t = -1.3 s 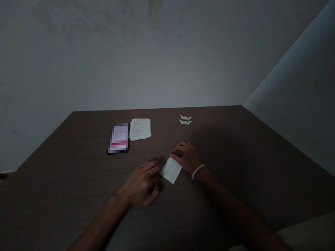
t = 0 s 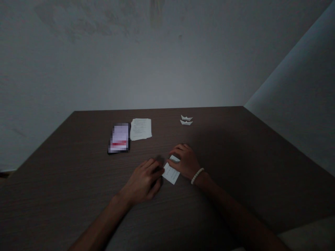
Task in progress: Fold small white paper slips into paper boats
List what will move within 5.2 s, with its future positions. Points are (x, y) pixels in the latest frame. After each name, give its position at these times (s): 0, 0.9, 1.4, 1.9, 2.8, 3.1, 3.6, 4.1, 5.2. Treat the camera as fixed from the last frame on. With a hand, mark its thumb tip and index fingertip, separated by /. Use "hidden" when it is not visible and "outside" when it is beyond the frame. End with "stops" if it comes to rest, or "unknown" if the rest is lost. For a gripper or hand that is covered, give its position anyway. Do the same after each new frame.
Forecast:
small white printed paper slip: (172, 170) (172, 170) (167, 170) (161, 174) (161, 173) (161, 174) (160, 174) stops
left hand: (159, 179)/(166, 174) (159, 179)/(166, 174) (157, 172)/(161, 166) (157, 170)/(159, 160) (157, 170)/(159, 160) (157, 170)/(160, 160) (158, 170)/(157, 162) (159, 170)/(154, 157) (159, 170)/(153, 156)
right hand: (168, 161)/(170, 156) (174, 152)/(174, 153) (172, 164)/(169, 162) (166, 172)/(162, 166) (173, 173)/(174, 175) (170, 170)/(172, 172) (168, 173)/(163, 165) (165, 172)/(159, 163) (164, 170)/(157, 161)

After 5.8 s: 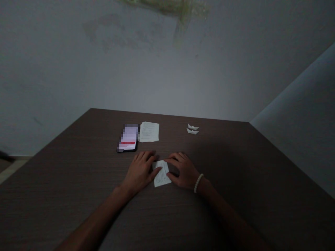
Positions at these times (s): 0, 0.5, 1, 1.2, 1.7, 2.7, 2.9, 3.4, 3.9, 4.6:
small white printed paper slip: (162, 174) (162, 173) (163, 173) (162, 172) (162, 170) (166, 165) stops
left hand: (160, 167)/(158, 159) (162, 173)/(161, 167) (163, 175)/(163, 163) (163, 174)/(165, 163) (159, 166)/(160, 157) (160, 174)/(164, 174) (163, 176)/(164, 175) (162, 174)/(170, 169) (161, 172)/(165, 163) (161, 172)/(164, 163)
right hand: (169, 175)/(165, 161) (168, 175)/(165, 168) (168, 172)/(164, 159) (168, 170)/(165, 158) (169, 163)/(168, 159) (172, 174)/(172, 174) (172, 173)/(172, 174) (171, 174)/(170, 169) (172, 173)/(171, 166) (170, 170)/(169, 156)

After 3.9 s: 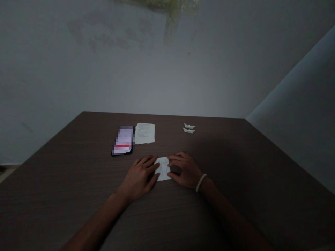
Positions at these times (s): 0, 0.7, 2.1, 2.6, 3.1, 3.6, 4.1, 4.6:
left hand: (158, 175)/(161, 165) (158, 175)/(161, 165) (158, 173)/(162, 158) (158, 174)/(163, 158) (159, 174)/(164, 160) (158, 173)/(163, 160) (164, 186)/(165, 164) (161, 180)/(164, 166)
right hand: (169, 175)/(169, 167) (168, 171)/(166, 157) (169, 168)/(168, 155) (169, 166)/(169, 165) (169, 160)/(169, 164) (169, 164)/(169, 165) (170, 165)/(169, 166) (171, 167)/(170, 169)

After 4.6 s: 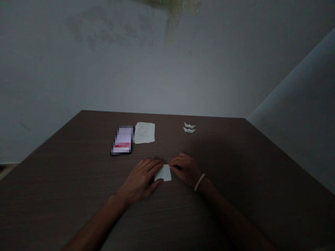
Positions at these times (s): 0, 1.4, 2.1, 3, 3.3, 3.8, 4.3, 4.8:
left hand: (161, 180)/(164, 165) (162, 180)/(166, 176) (162, 180)/(165, 179) (164, 182)/(166, 179) (164, 183)/(165, 178) (163, 187)/(166, 177) (162, 185)/(167, 176) (162, 184)/(167, 176)
right hand: (171, 167)/(170, 169) (168, 169)/(167, 170) (168, 173)/(168, 171) (167, 173)/(169, 173) (167, 176)/(170, 174) (167, 177)/(169, 173) (169, 184)/(167, 170) (172, 183)/(167, 171)

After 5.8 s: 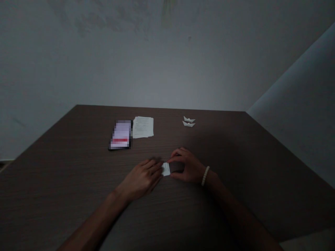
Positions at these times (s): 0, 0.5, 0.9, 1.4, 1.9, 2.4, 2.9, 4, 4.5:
small white printed paper slip: (165, 169) (164, 171) (165, 171) (163, 164) (162, 165) (163, 169) (163, 172) (161, 169) (158, 164)
left hand: (161, 175)/(164, 171) (164, 179)/(165, 170) (163, 177)/(164, 172) (158, 168)/(161, 167) (159, 163)/(161, 166) (162, 166)/(163, 163) (163, 166)/(162, 167) (162, 165)/(163, 166) (161, 166)/(162, 160)
right hand: (171, 177)/(167, 164) (171, 169)/(168, 166) (172, 169)/(169, 166) (169, 167)/(167, 163) (167, 163)/(168, 160) (168, 162)/(169, 165) (167, 164)/(168, 167) (167, 166)/(169, 166) (165, 168)/(168, 168)

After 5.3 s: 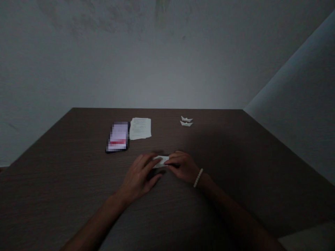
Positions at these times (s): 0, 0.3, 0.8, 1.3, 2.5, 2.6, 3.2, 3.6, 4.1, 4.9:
small white printed paper slip: (161, 162) (160, 166) (159, 172) (158, 172) (160, 166) (161, 167) (162, 169) stops
left hand: (160, 174)/(162, 161) (160, 173)/(162, 160) (154, 167)/(158, 167) (154, 166)/(157, 167) (158, 165)/(158, 166) stops
right hand: (167, 166)/(164, 166) (169, 165)/(163, 167) (168, 169)/(163, 169) (166, 173)/(163, 173) (164, 162)/(164, 156) (163, 163)/(162, 157) (163, 165)/(162, 160) stops

